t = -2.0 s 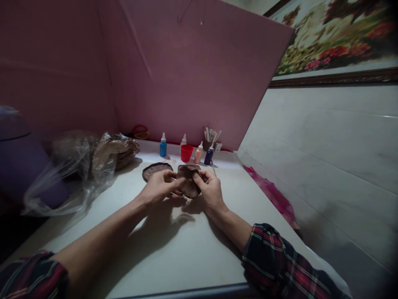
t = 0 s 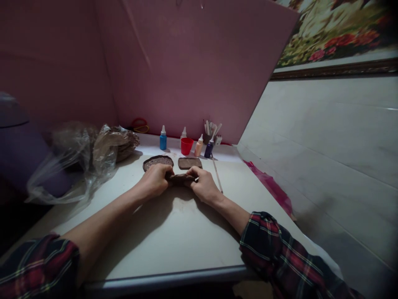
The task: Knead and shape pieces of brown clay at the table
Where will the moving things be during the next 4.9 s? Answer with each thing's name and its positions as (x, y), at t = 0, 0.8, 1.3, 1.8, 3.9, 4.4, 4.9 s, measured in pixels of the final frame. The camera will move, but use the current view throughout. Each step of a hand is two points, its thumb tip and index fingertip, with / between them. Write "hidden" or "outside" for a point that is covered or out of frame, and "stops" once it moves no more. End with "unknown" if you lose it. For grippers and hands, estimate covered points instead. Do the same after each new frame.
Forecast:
flattened piece of brown clay: (180, 179) (176, 174) (181, 173) stops
left hand: (173, 181)/(174, 180) (175, 169)/(175, 161) (177, 177)/(176, 171) (178, 174)/(178, 166) (176, 177)/(178, 172) (182, 170)/(182, 163) (182, 175)/(180, 168)
right hand: (187, 181)/(185, 179) (182, 180)/(182, 170) (187, 177)/(184, 172) (186, 177)/(185, 172) (187, 176)/(185, 170) (185, 173)/(187, 169) (184, 173)/(186, 168)

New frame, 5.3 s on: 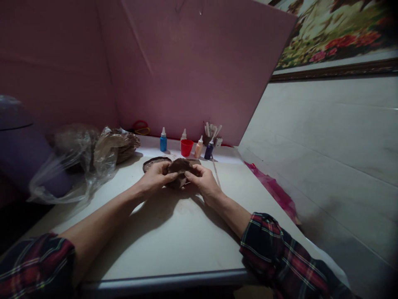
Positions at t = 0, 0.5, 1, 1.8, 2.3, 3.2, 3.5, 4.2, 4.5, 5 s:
flattened piece of brown clay: (180, 172) (179, 177) (178, 178) (178, 184) (178, 189) (181, 185) (180, 180) (182, 182) (179, 182) (182, 185)
right hand: (183, 173)/(185, 170) (184, 174)/(186, 172) (183, 174)/(185, 169) (183, 174)/(180, 172) (181, 177)/(179, 180) (185, 171)/(184, 173) (186, 170)/(187, 169) (191, 168)/(191, 169) (185, 171)/(187, 167) (187, 174)/(186, 174)

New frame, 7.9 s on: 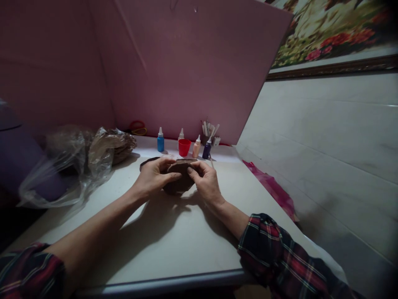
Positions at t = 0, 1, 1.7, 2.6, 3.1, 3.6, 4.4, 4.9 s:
left hand: (182, 174)/(180, 164) (178, 172)/(176, 169) (181, 174)/(179, 166) (179, 177)/(175, 171) (181, 170)/(184, 170) (181, 178)/(178, 168) (181, 168)/(181, 172) (186, 175)/(180, 181)
right hand: (188, 168)/(187, 168) (186, 168)/(186, 168) (184, 172)/(183, 173) (182, 177)/(181, 172) (186, 174)/(183, 166) (182, 166)/(178, 171) (187, 164)/(182, 169) (184, 168)/(180, 172)

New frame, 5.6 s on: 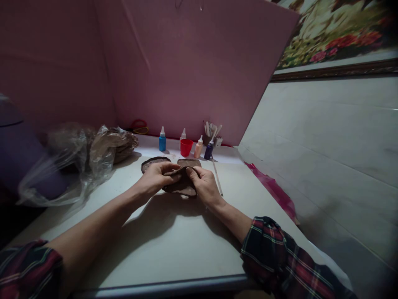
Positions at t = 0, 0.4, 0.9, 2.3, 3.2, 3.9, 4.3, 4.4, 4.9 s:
left hand: (185, 178)/(183, 172) (180, 177)/(177, 173) (181, 184)/(177, 178) (180, 180)/(179, 171) (183, 173)/(182, 170) (182, 183)/(180, 176) (186, 175)/(185, 173) (185, 173)/(183, 176) (181, 166)/(180, 167)
right hand: (186, 168)/(184, 176) (185, 169)/(183, 173) (182, 174)/(180, 177) (186, 170)/(182, 172) (185, 167)/(181, 169) (184, 168)/(179, 172) (186, 167)/(181, 170) stops

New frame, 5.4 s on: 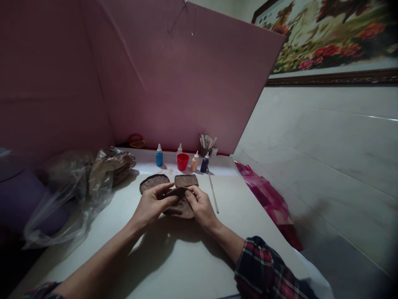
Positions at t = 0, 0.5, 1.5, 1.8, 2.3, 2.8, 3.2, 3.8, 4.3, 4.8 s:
left hand: (179, 197)/(178, 186) (177, 196)/(177, 194) (178, 194)/(177, 195) (179, 196)/(179, 195) (175, 189)/(178, 193) (173, 188)/(178, 190) (175, 189)/(178, 191) (177, 195)/(178, 191) (177, 196)/(176, 196) (177, 192)/(176, 193)

